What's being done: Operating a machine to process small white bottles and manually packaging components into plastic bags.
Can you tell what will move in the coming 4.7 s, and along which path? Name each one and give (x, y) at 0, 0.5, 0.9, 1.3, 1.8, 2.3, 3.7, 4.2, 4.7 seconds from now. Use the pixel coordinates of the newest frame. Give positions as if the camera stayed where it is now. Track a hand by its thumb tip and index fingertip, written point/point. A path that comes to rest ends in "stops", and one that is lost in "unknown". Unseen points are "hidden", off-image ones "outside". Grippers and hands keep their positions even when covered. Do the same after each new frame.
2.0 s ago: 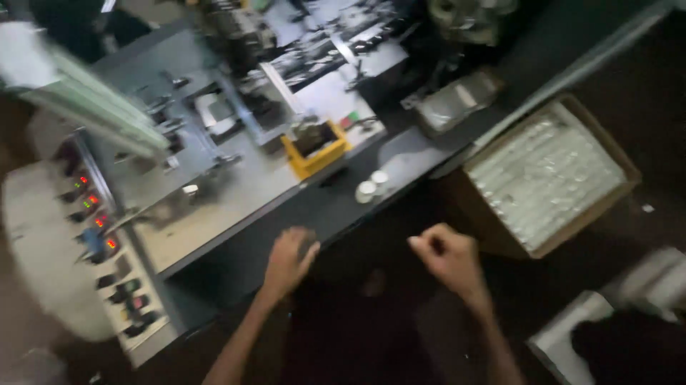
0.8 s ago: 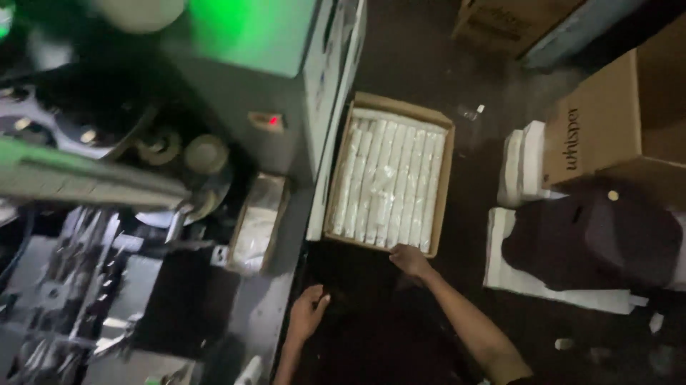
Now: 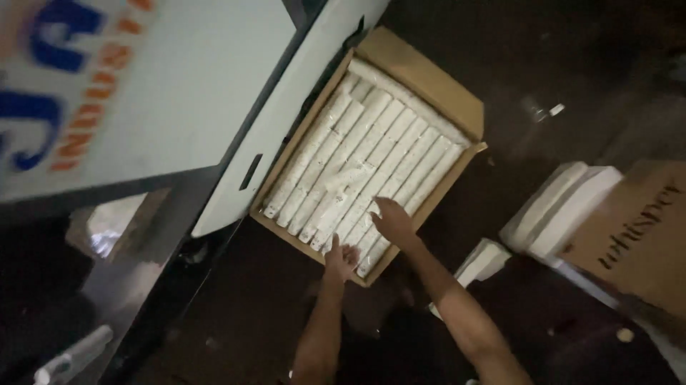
short wrapped cup stack: (333, 203) (345, 213) (362, 135) (364, 98) (363, 105) hidden hidden hidden hidden
short wrapped cup stack: (352, 176) (369, 188) (400, 148) (378, 115) (376, 119) hidden hidden hidden hidden
left hand: (334, 236)/(347, 247) (336, 202)/(335, 214) (369, 130)/(359, 112) (377, 98)/(369, 81) (376, 101)/(362, 84) (343, 157)/(321, 140) (315, 130)/(284, 132) (266, 253)/(261, 249) (211, 374)/(218, 365)
right hand: (372, 215)/(375, 199) (372, 186)/(370, 169) (387, 136)/(403, 119) (375, 110)/(387, 103) (371, 111)/(383, 126) (359, 95)/(360, 65) (357, 175)/(346, 161) (364, 210)/(363, 197) (319, 279)/(326, 267)

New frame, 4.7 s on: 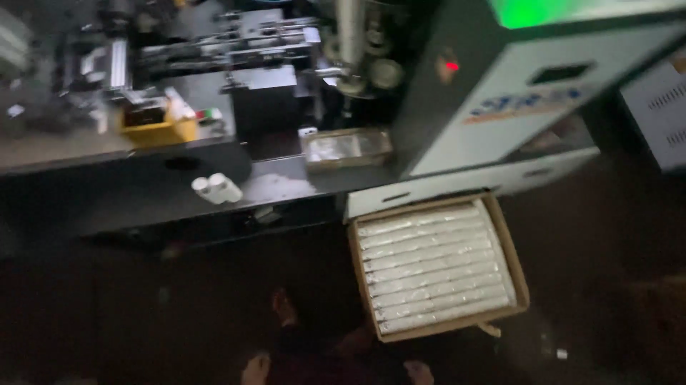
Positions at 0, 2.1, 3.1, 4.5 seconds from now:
white paper cup stack: (349, 32) outside (182, 143) (226, 130)
left hand: (283, 345)/(279, 346) (201, 107)/(196, 90) (105, 121)/(133, 115) (223, 178)/(240, 171)
right hand: (404, 364)/(409, 363) outside (152, 127)/(152, 81) (208, 61)/(190, 74)

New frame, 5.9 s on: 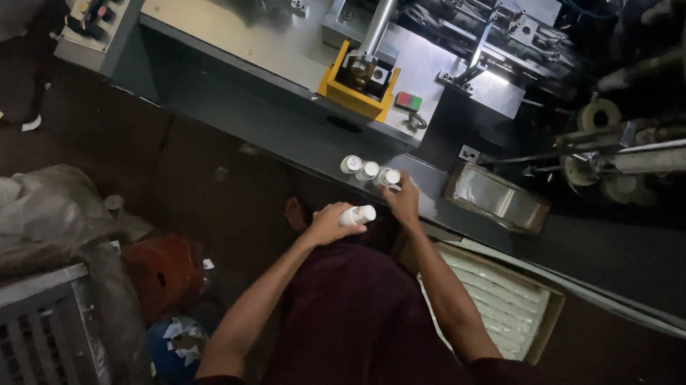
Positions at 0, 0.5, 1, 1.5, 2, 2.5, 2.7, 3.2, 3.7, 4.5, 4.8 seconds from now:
white paper cup stack: (359, 215) (386, 211) (390, 204) (415, 198) (408, 192) stops
white paper cup stack: hidden hidden hidden (374, 213) (383, 212) (377, 216) (385, 213) (398, 209) (416, 221) (448, 205) (448, 205)
white paper cup stack: (648, 160) (648, 160) (648, 160) (648, 160) (648, 160) (648, 160) (648, 160) (648, 160) (648, 160) outside outside
left hand: (364, 231)/(356, 214) (388, 227)/(385, 210) (389, 222)/(381, 202) (373, 226)/(375, 203) (383, 227)/(381, 204) (374, 229)/(375, 207) (375, 223)/(383, 202) (375, 211)/(390, 197) (391, 242)/(394, 206) (401, 242)/(407, 219) (411, 210)/(417, 187)
right hand: (380, 185)/(392, 172) (386, 185)/(395, 166) (396, 205)/(398, 195) (399, 206)/(410, 193) (403, 213)/(417, 199) (397, 193)/(403, 182) (399, 197)/(411, 181) (404, 208)/(422, 188) (403, 220)/(405, 215) outside outside

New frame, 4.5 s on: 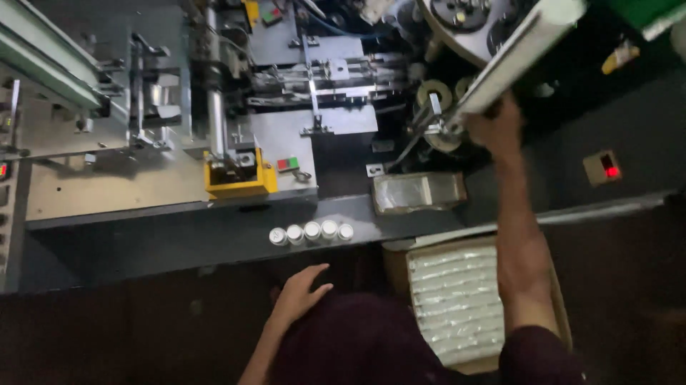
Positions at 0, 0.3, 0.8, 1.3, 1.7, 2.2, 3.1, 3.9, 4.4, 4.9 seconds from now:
white paper cup stack: (514, 59) outside (354, 214) (370, 254) (323, 275) (343, 262) (361, 247) (360, 223) stops
white paper cup stack: hidden hidden (457, 124) (457, 124) (457, 124) (457, 124) (457, 124) (457, 124) (464, 107) (428, 92)
left hand: (328, 284)/(324, 262) (308, 256)/(302, 235) (284, 235)/(263, 204) (352, 278)/(344, 262) (330, 285)/(322, 274) (347, 274)/(343, 262) (354, 268)/(343, 242) (346, 269)/(337, 254) (337, 262)/(330, 244) (310, 242)/(296, 219)
right hand: (463, 111)/(484, 78) (524, 44)/(557, 1) (415, 208)/(411, 190) (349, 271)/(352, 250) (334, 241)/(342, 225) (336, 239)/(340, 218) (349, 265)/(352, 248) (361, 247)/(365, 234) (456, 114)/(478, 85) (413, 130)/(428, 74)

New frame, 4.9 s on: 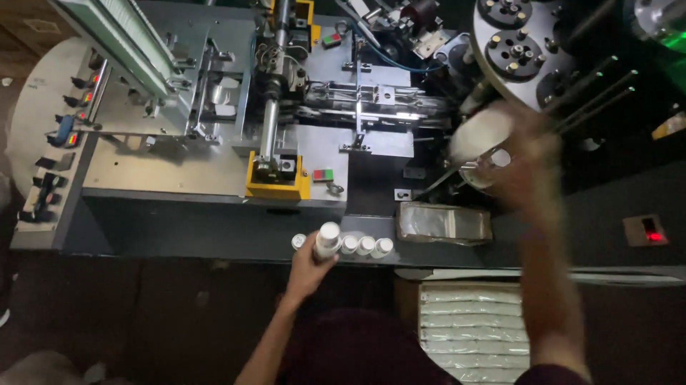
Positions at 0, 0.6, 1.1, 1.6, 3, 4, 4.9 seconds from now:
white paper cup stack: (480, 135) (401, 254) (409, 253) (407, 250) (407, 249) (406, 253) (410, 225)
few nested paper cups: hidden hidden hidden hidden (385, 275) (395, 276) (232, 155)
left hand: (339, 259)/(329, 234) (378, 272)/(374, 237) (370, 296)/(370, 270) (369, 301)/(370, 275) (382, 290)/(382, 261) (381, 279)/(387, 269) (242, 172)/(214, 157)
right hand: (460, 171)/(483, 120) (378, 268)/(384, 248) (402, 258)/(412, 241) (402, 260)/(410, 238) (390, 280)/(389, 267) (394, 265)/(410, 246) (444, 230)/(446, 225)

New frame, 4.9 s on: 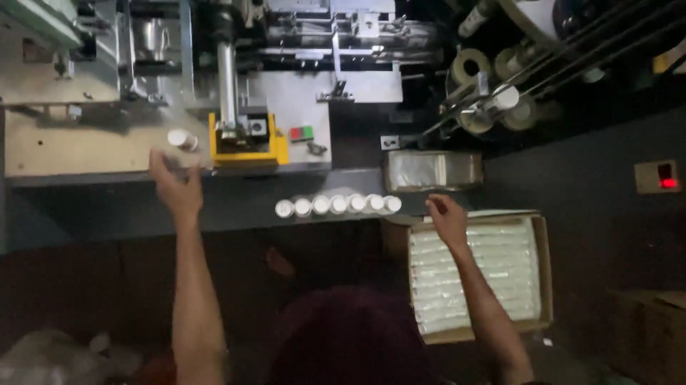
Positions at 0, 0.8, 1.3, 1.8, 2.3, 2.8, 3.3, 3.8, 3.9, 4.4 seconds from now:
white paper cup stack: (392, 204) (392, 204) (391, 226) (388, 226) (388, 226) (388, 226) (388, 226) (388, 226) (388, 226) (383, 238)
clear plastic bag: hidden (412, 187) (434, 217) (417, 242) (431, 243) (410, 247) (397, 273) (399, 256) (388, 242) (373, 241)
left hand: (197, 169)/(159, 156) (411, 235)/(407, 223) (413, 234)/(390, 206) (401, 234)/(404, 233) (416, 269)/(408, 254) (387, 254)/(384, 256) (392, 240)/(389, 258) (384, 248)/(387, 248) (376, 238)/(378, 233) (368, 236)/(366, 237)
right hand: (429, 206)/(431, 200) (415, 188)/(422, 181) (434, 215)/(437, 211) (425, 257)/(435, 222) (439, 225)/(426, 216) (433, 237)/(436, 217) (410, 255)/(400, 252) (412, 238)/(410, 244) (402, 225)/(396, 229) (388, 230)/(384, 229)

